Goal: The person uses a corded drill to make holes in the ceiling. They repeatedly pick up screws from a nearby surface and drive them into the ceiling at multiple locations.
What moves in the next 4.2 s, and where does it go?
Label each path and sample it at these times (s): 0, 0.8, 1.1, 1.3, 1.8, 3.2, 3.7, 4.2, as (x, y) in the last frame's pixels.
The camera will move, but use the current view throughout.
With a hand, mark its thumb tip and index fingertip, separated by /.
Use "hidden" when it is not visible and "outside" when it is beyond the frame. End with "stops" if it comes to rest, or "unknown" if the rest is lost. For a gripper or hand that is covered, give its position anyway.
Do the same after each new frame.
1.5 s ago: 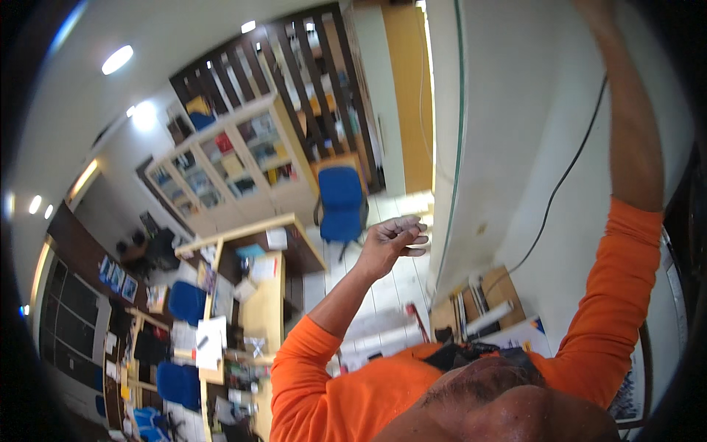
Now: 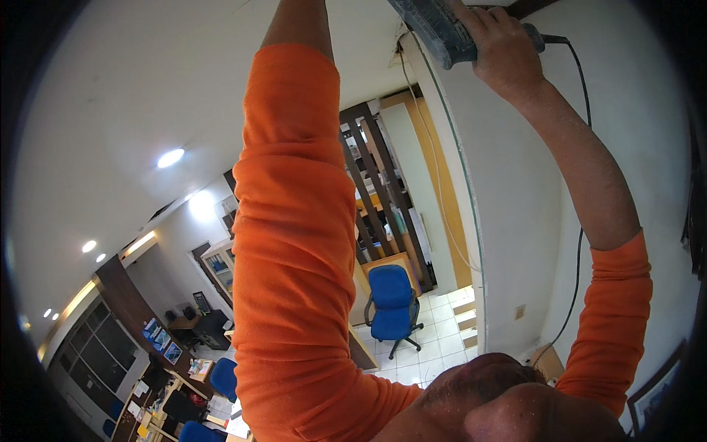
blue-gray corded drill: (444, 29) (441, 32) (445, 30) (436, 27) (450, 29) (459, 31) (454, 28) (451, 31)
right hand: (473, 40)/outside (462, 34)/outside (469, 33)/outside (466, 28)/outside (472, 27)/outside (482, 34)/outside (478, 28)/outside (477, 31)/outside

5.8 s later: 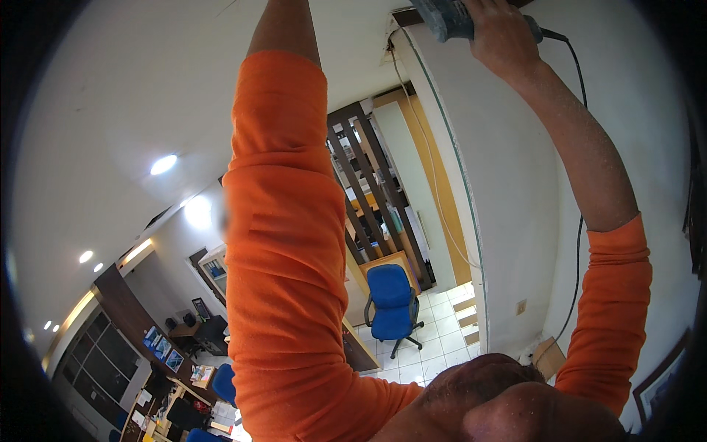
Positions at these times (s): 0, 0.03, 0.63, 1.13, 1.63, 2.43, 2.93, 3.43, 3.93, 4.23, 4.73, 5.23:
blue-gray corded drill: (447, 17) (447, 16) (446, 10) (444, 8) (445, 8) (440, 8) (439, 8) stops
right hand: (477, 20)/outside (477, 19)/outside (476, 14)/outside (474, 11)/outside (475, 12)/outside (471, 15)/outside (467, 13)/outside stops

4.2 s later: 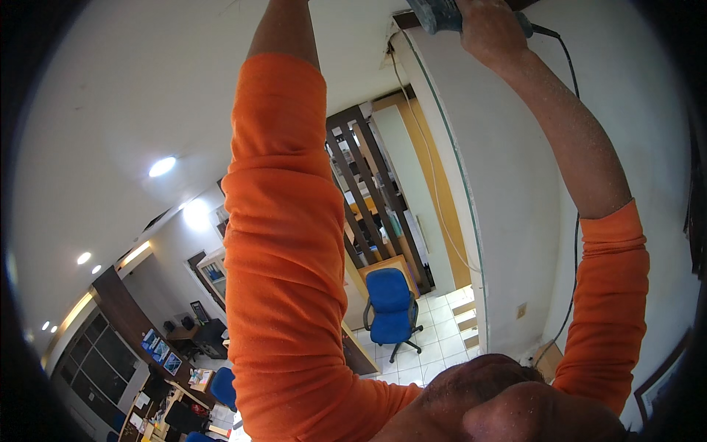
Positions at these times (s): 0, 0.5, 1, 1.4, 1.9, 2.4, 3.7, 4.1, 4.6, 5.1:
blue-gray corded drill: (440, 13) (438, 13) (436, 12) (442, 24) (525, 181) (559, 262) (575, 299) (574, 299) (565, 303) (563, 292)
right hand: (466, 15)/outside (468, 15)/outside (468, 16)/outside (476, 37)/outside (513, 220)/(543, 184) (532, 297)/(539, 287) (539, 341)/(551, 320) (540, 340)/(557, 315) (539, 337)/(553, 317) (545, 325)/(548, 316)

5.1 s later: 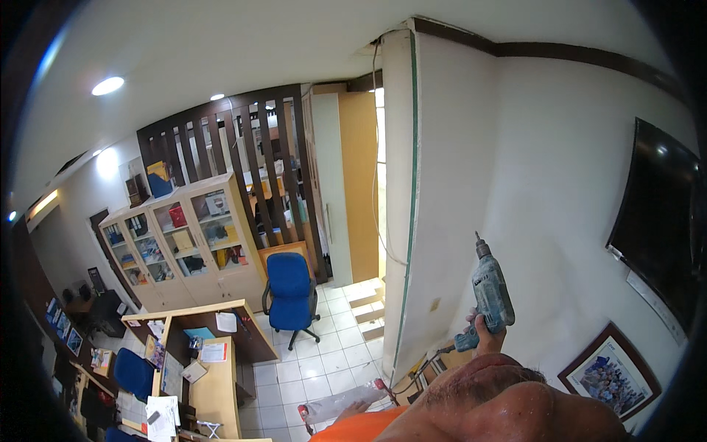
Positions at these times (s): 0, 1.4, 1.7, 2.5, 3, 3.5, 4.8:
blue-gray corded drill: (492, 293) (494, 310) (498, 313) (497, 312) (494, 324) (485, 332) (497, 336)
right hand: (476, 317)/(477, 311) (481, 335)/(484, 324) (484, 340)/(488, 327) (485, 338)/(487, 325) (489, 351)/(487, 337) (483, 356)/(480, 343) (493, 362)/(492, 349)

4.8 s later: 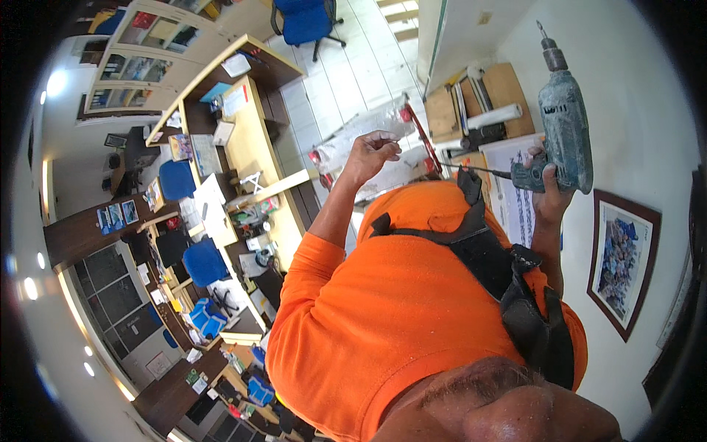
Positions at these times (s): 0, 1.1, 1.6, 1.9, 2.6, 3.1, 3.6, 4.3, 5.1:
blue-gray corded drill: (564, 130) (579, 99) (587, 71) hidden hidden hidden hidden hidden hidden
right hand: (546, 165)/(552, 140) (557, 138)/(588, 106) (544, 94)/(592, 76) unknown

